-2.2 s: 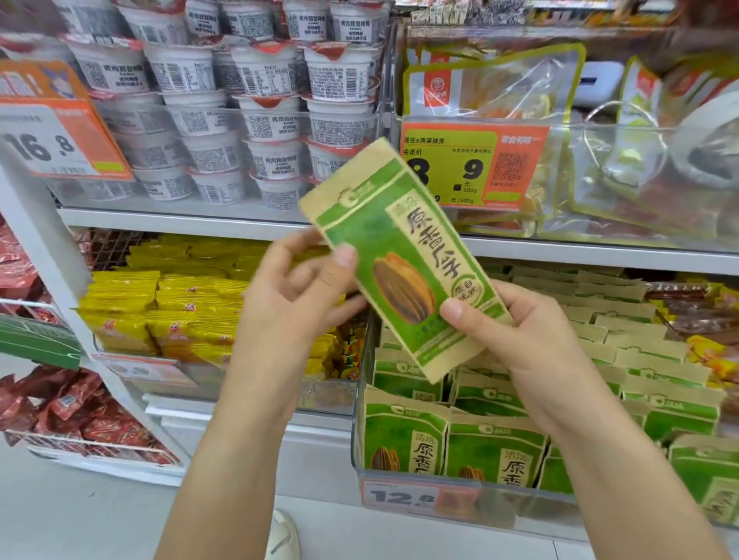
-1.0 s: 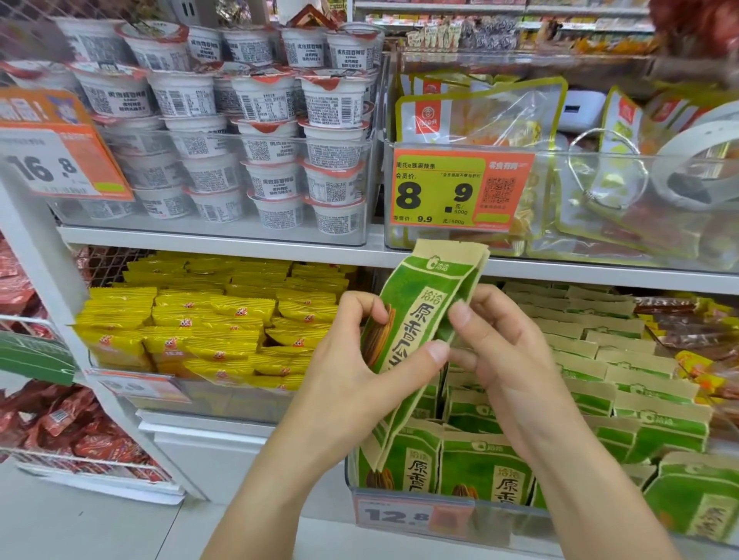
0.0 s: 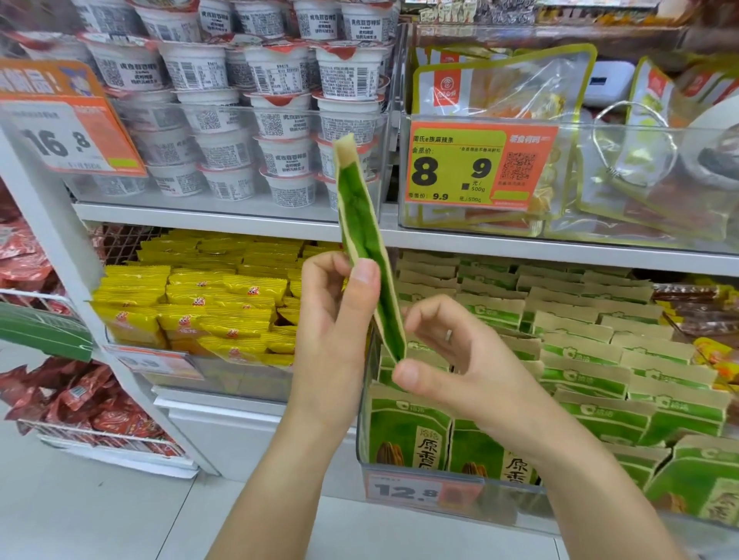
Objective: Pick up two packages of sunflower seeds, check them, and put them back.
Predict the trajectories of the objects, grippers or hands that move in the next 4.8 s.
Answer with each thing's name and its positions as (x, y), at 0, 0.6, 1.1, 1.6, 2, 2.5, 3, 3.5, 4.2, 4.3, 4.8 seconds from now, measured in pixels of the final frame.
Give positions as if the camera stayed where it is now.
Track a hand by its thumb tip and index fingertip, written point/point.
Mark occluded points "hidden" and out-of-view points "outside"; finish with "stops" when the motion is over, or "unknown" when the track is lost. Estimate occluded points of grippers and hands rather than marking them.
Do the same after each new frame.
green sunflower seed packet: (369, 248) (385, 239) (376, 245) (438, 314) (421, 341) (415, 347) (406, 352) (405, 352) (344, 290) (363, 266) (391, 270)
left hand: (372, 269)/(369, 271) (405, 287)/(378, 263) (407, 263)/(381, 235) (415, 291)/(401, 255) (435, 284)/(394, 275) (399, 270)/(393, 277) (400, 261)/(400, 294) (432, 289)/(424, 307) (346, 241)/(342, 242) (375, 268)/(355, 244) (413, 293)/(363, 232)
right hand: (391, 377)/(398, 337) (423, 319)/(416, 328) (412, 331)/(437, 298) (490, 257)/(459, 259) (451, 295)/(430, 278) (439, 298)/(417, 283) (436, 290)/(418, 304) (440, 300)/(425, 314) (372, 390)/(383, 345) (394, 373)/(395, 334) (420, 344)/(407, 330)

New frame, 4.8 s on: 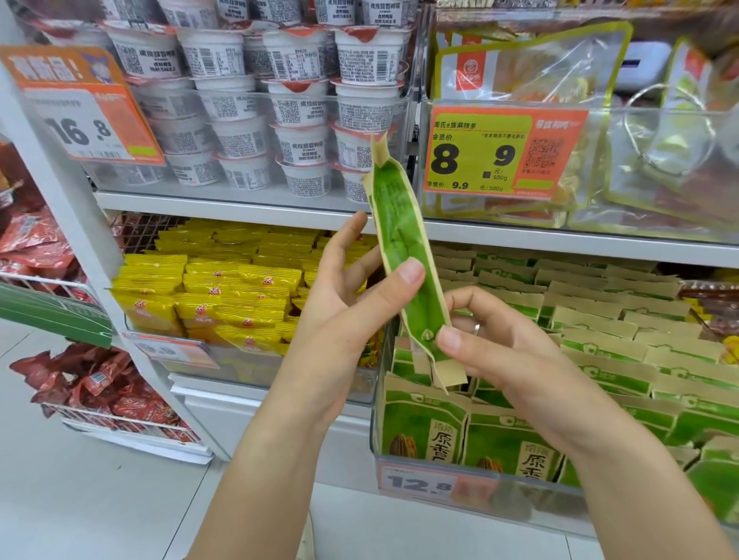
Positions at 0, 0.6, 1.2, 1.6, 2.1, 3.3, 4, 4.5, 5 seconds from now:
green sunflower seed packet: (409, 260) (408, 259) (425, 226) (603, 238) (562, 242) (440, 315) hidden hidden hidden
green sunflower seed packet: hidden hidden hidden (440, 333) hidden (434, 361) (438, 307) (524, 230) (471, 279)
left hand: (432, 283)/(379, 222) (426, 272)/(378, 216) (430, 270)/(423, 237) (409, 273)/(412, 276) (436, 328)/(438, 326) (416, 310)/(420, 330) (405, 263)/(409, 235) (431, 292)/(443, 275) (463, 287)/(429, 257)
right hand: (438, 336)/(423, 322) (428, 340)/(425, 318) (478, 297)/(499, 210) (542, 289)/(568, 244) (514, 274)/(540, 242) (457, 298)/(453, 293) (446, 326)/(440, 302) (530, 264)/(532, 231) (513, 272)/(473, 261)

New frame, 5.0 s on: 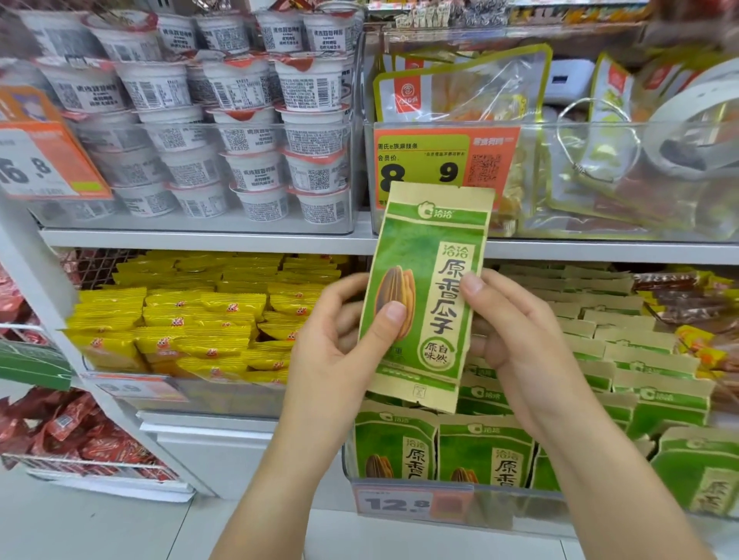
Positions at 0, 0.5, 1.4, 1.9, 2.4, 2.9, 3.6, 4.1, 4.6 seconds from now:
green sunflower seed packet: (425, 294) (424, 308) (411, 321) (321, 271) (321, 276) (324, 250) (398, 343) (385, 349) (374, 349)
left hand: (416, 303)/(385, 275) (472, 357)/(403, 310) (416, 344)/(383, 320) (337, 272)/(314, 273) (315, 281)/(328, 272) (318, 281)/(333, 248) (415, 305)/(371, 295) (371, 300)/(366, 315) (369, 289)/(358, 305)
right hand: (463, 285)/(427, 276) (452, 291)/(424, 280) (437, 299)/(412, 307) (379, 364)/(369, 356) (386, 340)/(377, 348) (387, 340)/(418, 264) (429, 300)/(414, 286) (412, 312)/(394, 290) (397, 327)/(389, 317)

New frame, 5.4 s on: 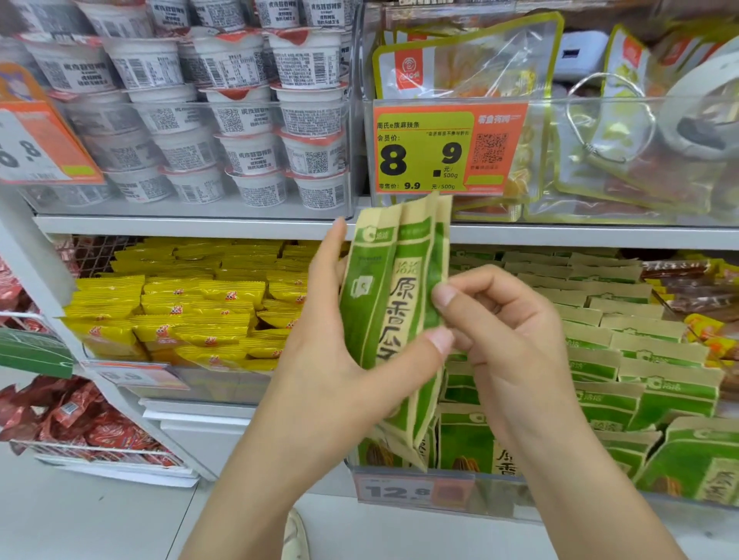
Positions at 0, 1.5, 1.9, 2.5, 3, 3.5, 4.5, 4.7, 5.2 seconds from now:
green sunflower seed packet: (398, 323) (327, 252) (317, 255) (336, 237) (448, 287) (537, 220) (399, 329) hidden hidden
green sunflower seed packet: hidden (390, 375) (390, 375) (390, 375) (390, 375) (390, 375) (402, 394) (393, 354) (425, 287)
left hand: (445, 350)/(362, 213) (359, 307)/(344, 252) (362, 313)/(368, 269) (355, 282)/(349, 240) (425, 325)/(414, 266) (351, 302)/(369, 295) (380, 339)/(394, 344) (362, 315)/(379, 320) (334, 272)/(331, 232)
right hand: (429, 298)/(434, 302) (382, 327)/(371, 337) (393, 325)/(382, 328) (419, 300)/(424, 253) (461, 325)/(454, 279) (519, 273)/(528, 237) (426, 319)/(425, 316) (435, 301)/(417, 309) (421, 310)/(420, 280)

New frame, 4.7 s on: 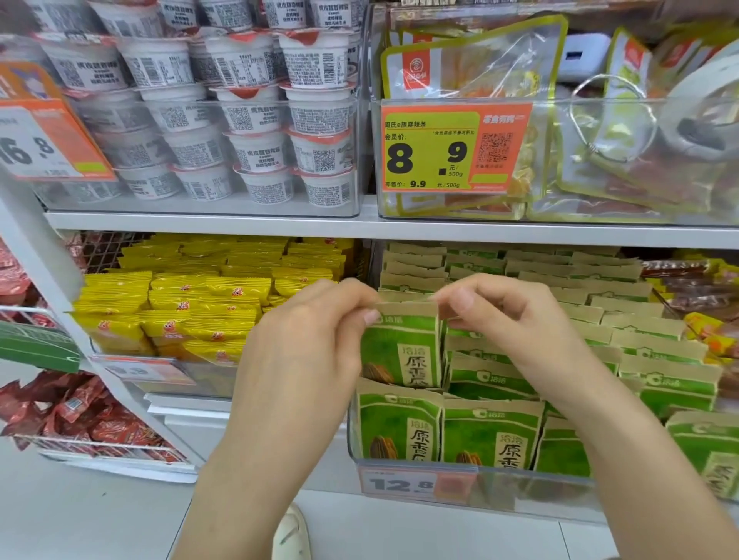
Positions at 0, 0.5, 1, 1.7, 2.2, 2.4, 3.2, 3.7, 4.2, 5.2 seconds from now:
green sunflower seed packet: (401, 346) (432, 282) (437, 296) (412, 272) (414, 265) (419, 284) (422, 295) (365, 250) (366, 239) (382, 284)
left hand: (369, 309)/(386, 314) (343, 267)/(340, 228) (406, 302)/(430, 291) (390, 295)/(399, 267) (428, 297)/(393, 256) (442, 314)/(395, 268) (423, 299)/(411, 281) (355, 267)/(351, 248) (355, 261)/(366, 246) (396, 270)/(359, 247)
right hand: (442, 296)/(423, 304) (426, 306)/(426, 276) (468, 280)/(455, 252) (461, 279)/(432, 253) (434, 280)/(443, 252) (457, 275)/(431, 265) (442, 275)/(423, 249) (377, 345)/(370, 261) (397, 328)/(393, 244) (399, 305)/(412, 258)

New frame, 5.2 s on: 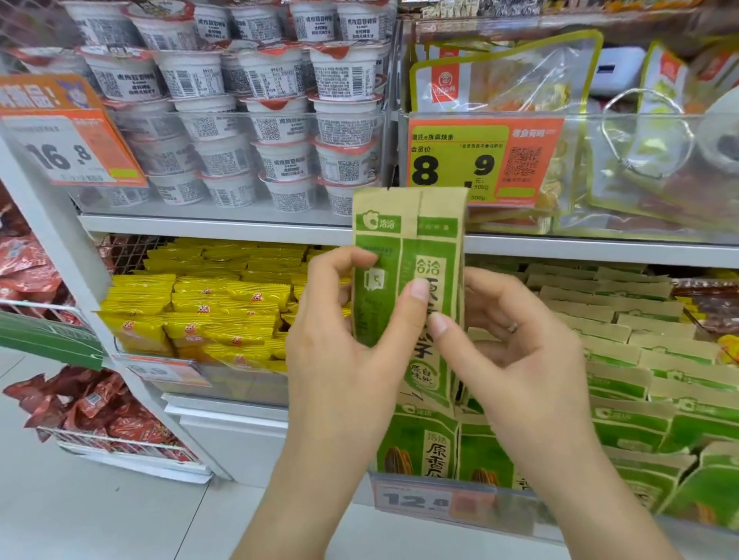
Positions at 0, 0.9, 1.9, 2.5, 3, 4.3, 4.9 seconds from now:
green sunflower seed packet: (409, 298) (378, 310) (441, 290) (440, 314) (468, 337) (407, 304) hidden
left hand: (422, 284)/(384, 259) (349, 249)/(348, 278) (494, 390)/(436, 245) (449, 331)/(424, 289) (462, 351)/(453, 315) (394, 316)/(392, 283) unknown
right hand: (423, 318)/(439, 272) (400, 334)/(395, 286) (478, 295)/(467, 257) (459, 298)/(448, 302) (501, 256)/(485, 287) (408, 369)/(412, 305) (441, 327)/(447, 255)

